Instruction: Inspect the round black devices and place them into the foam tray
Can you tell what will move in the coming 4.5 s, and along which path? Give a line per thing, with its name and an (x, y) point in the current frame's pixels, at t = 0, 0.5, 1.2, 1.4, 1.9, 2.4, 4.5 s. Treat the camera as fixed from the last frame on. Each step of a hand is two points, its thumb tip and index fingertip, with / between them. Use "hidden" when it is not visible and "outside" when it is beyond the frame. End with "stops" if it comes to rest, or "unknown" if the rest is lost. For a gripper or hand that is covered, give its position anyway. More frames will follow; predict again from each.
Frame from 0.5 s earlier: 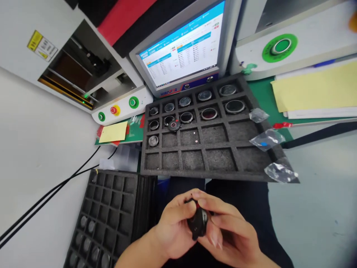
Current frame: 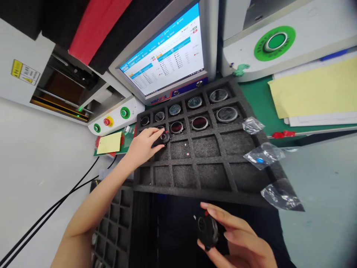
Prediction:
round black device: (207, 229) (205, 226) (216, 235) (223, 231) (218, 173) (190, 117) (188, 119)
round black device: (164, 138) (164, 136) (164, 137) (163, 136) (163, 136) (162, 127) (164, 127)
left hand: (161, 145)/(164, 132) (160, 143)/(167, 130) (160, 145)/(164, 134) (161, 145)/(163, 138) (159, 147)/(163, 135) (163, 133)/(158, 122) unknown
right hand: (211, 237)/(226, 238) (207, 236)/(220, 234) (208, 265)/outside (205, 261)/outside (194, 193)/(204, 182) (174, 120)/(176, 114) outside

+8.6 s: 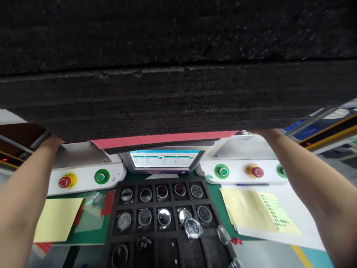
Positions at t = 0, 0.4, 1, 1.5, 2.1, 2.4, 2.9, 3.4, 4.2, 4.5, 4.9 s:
round black device: (144, 245) (144, 245) (144, 245) (142, 241) (148, 237) (151, 246) outside outside hidden hidden hidden

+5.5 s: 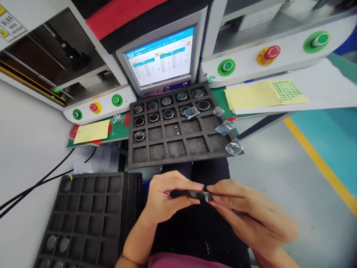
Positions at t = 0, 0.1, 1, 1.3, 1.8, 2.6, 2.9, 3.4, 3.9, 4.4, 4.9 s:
round black device: (199, 195) (197, 192) (187, 177) (189, 179) (190, 181) (193, 181) (166, 156) (156, 133) stops
round black device: (191, 112) (191, 112) (191, 112) (191, 112) (191, 112) (191, 112) (191, 112) (191, 112) (191, 112) (182, 106) (222, 186)
clear plastic film: (234, 147) (234, 147) (222, 172) (217, 182) (200, 189) (197, 181) hidden hidden hidden hidden hidden
left hand: (204, 203)/(203, 188) (203, 201)/(203, 187) (189, 173)/(187, 173) (194, 175)/(194, 176) (182, 176)/(195, 171) (193, 180)/(199, 173) (167, 157)/(172, 148) (155, 137)/(160, 132) (184, 120)/(181, 115) (180, 104)/(187, 110) (223, 191)/(221, 182)
right hand: (214, 197)/(212, 204) (215, 197)/(212, 203) (241, 143)/(258, 132) (233, 180)/(253, 168) (203, 190)/(216, 173) (200, 183)/(219, 171) (221, 171)/(232, 166) (242, 170)/(246, 165) (260, 170)/(259, 167) (259, 175)/(262, 172) (240, 198)/(271, 196)

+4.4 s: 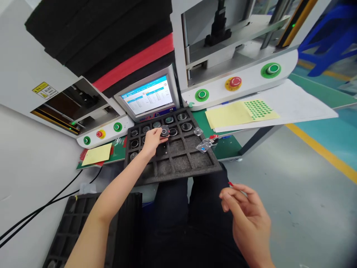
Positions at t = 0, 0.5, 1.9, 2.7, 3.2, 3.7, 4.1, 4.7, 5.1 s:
round black device: (165, 132) (182, 200) (175, 218) (180, 195) (206, 218) (174, 197) (173, 192) (174, 193) (184, 196)
clear plastic film with blue dot: (204, 146) (204, 146) (204, 146) (204, 146) (204, 146) (204, 152) (188, 200) (183, 199) (188, 198)
left hand: (163, 130)/(170, 134) (185, 205)/(185, 197) (175, 226)/(180, 216) (181, 193)/(181, 196) (206, 214)/(207, 209) (178, 196)/(177, 197) (165, 189)/(179, 186) (166, 202)/(178, 187) (176, 202)/(187, 194)
right hand: (224, 191)/(231, 188) (196, 211)/(208, 207) (188, 227)/(193, 223) (167, 242)/(178, 245) (186, 183)/(199, 172) (204, 143)/(216, 137) (187, 190)/(202, 176) (183, 197)/(205, 189) (188, 191)/(213, 192)

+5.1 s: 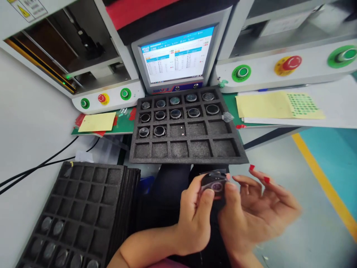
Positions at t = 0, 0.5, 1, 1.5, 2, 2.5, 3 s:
round black device: (215, 184) (176, 129) (176, 129) (181, 135) stops
round black device: (58, 227) (58, 227) (58, 227) (58, 227) (58, 227) (49, 243) (41, 234)
left hand: (212, 191)/(225, 184) (174, 131)/(179, 132) (172, 132)/(178, 132) (101, 165)/(109, 161) outside (60, 233)/(56, 234) (56, 214)/(62, 213)
right hand: (224, 180)/(267, 187) (269, 185)/(303, 197) (262, 186)/(283, 189) (172, 212)/(174, 207) (127, 227)/(129, 212) (182, 209)/(184, 203) (175, 221)/(172, 215)

